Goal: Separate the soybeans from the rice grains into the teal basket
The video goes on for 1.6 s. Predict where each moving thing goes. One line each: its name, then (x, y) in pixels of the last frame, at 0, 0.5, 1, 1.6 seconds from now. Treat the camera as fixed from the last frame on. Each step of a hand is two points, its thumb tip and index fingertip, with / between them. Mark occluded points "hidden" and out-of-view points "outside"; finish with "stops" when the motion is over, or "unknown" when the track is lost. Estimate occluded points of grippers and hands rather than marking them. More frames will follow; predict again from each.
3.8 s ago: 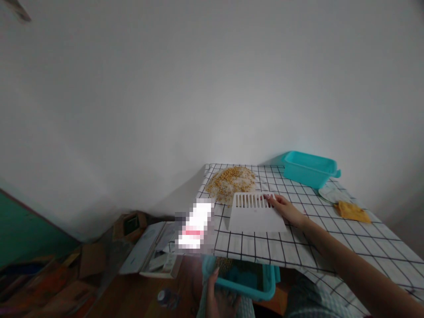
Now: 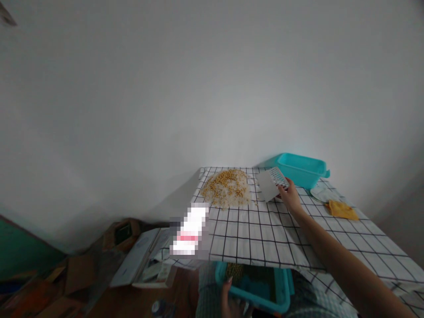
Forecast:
white slotted plastic scraper: hidden (274, 187) (282, 208) (284, 239)
teal basket with soybeans: (254, 284) (273, 280) (279, 282) (268, 285)
left hand: (230, 277)/(235, 280) (246, 266)/(250, 265) (252, 269)/(255, 268) (242, 277)/(245, 280)

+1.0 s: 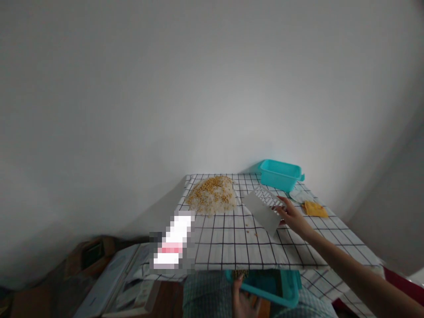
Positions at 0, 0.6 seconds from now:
white slotted plastic scraper: (264, 211) (266, 241)
teal basket with soybeans: (264, 285) (254, 289)
left hand: (238, 276)/(241, 274) (229, 286)/(231, 288)
right hand: (275, 206)/(274, 198) (284, 239)/(281, 223)

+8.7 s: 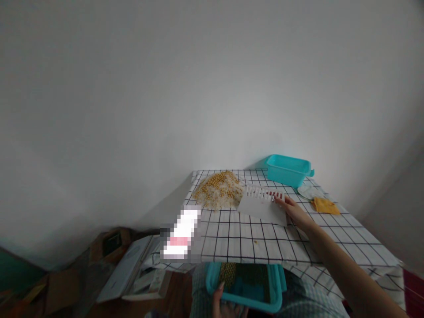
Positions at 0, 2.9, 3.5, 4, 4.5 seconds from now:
white slotted plastic scraper: (262, 205) (258, 192) (262, 186) (266, 187) (273, 198)
teal basket with soybeans: (246, 284) (250, 287) (250, 287) (258, 283) (266, 279)
right hand: (276, 197)/(271, 197) (265, 191)/(263, 188) (269, 189)/(268, 186) (273, 188)/(271, 185) (282, 200)/(280, 196)

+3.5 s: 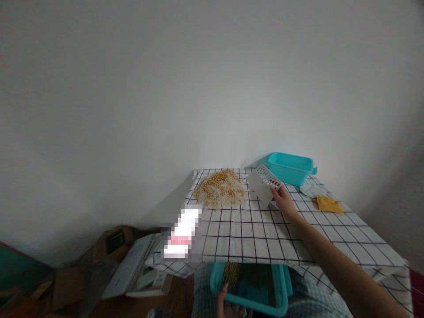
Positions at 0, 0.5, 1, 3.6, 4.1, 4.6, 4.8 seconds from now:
white slotted plastic scraper: (264, 185) (268, 185) (274, 196) (253, 182) (258, 185) (253, 185) (253, 185)
teal basket with soybeans: (251, 286) (260, 282) (268, 278) (248, 281) stops
right hand: (270, 188)/(269, 185) (274, 187)/(272, 184) (284, 198)/(282, 195) (267, 178)/(264, 179) (272, 178)/(268, 179) (267, 179)/(264, 181) (267, 179)/(263, 181)

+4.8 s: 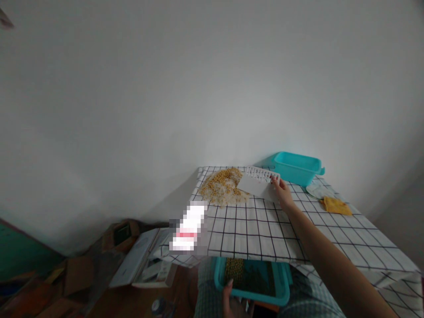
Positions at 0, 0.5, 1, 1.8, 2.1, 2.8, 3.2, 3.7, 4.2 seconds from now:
teal basket with soybeans: (252, 279) (253, 279) (253, 279) (249, 277) (249, 277) (250, 277) (249, 277) (249, 277) (235, 274)
left hand: (230, 280)/(232, 282) (230, 280)/(232, 283) (230, 279)/(233, 282) (227, 277)/(230, 280) (227, 277)/(230, 280) (228, 277)/(230, 279) (228, 276)/(231, 279) (229, 277)/(231, 279) (216, 278)/(219, 277)

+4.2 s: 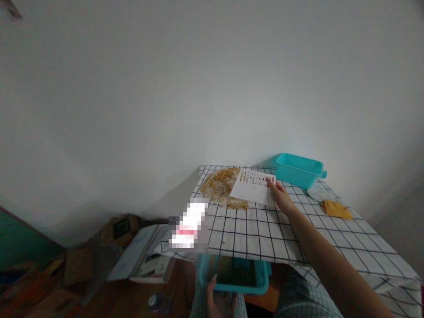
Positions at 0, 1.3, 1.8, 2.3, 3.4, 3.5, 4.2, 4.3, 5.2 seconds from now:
white slotted plastic scraper: (254, 187) (251, 195) (257, 186) (257, 189) (257, 192) (258, 190) (256, 195) (257, 194) (271, 218)
teal basket with soybeans: (234, 273) hidden (248, 280) (249, 279) (244, 278) (243, 278) (244, 278) (243, 277) (231, 274)
right hand: (270, 181)/(265, 183) (262, 184)/(257, 185) (271, 179)/(266, 180) (271, 181)/(266, 182) (270, 183)/(265, 185) (272, 182)/(267, 184) (269, 185)/(264, 188) (269, 184)/(264, 187) (291, 214)/(285, 215)

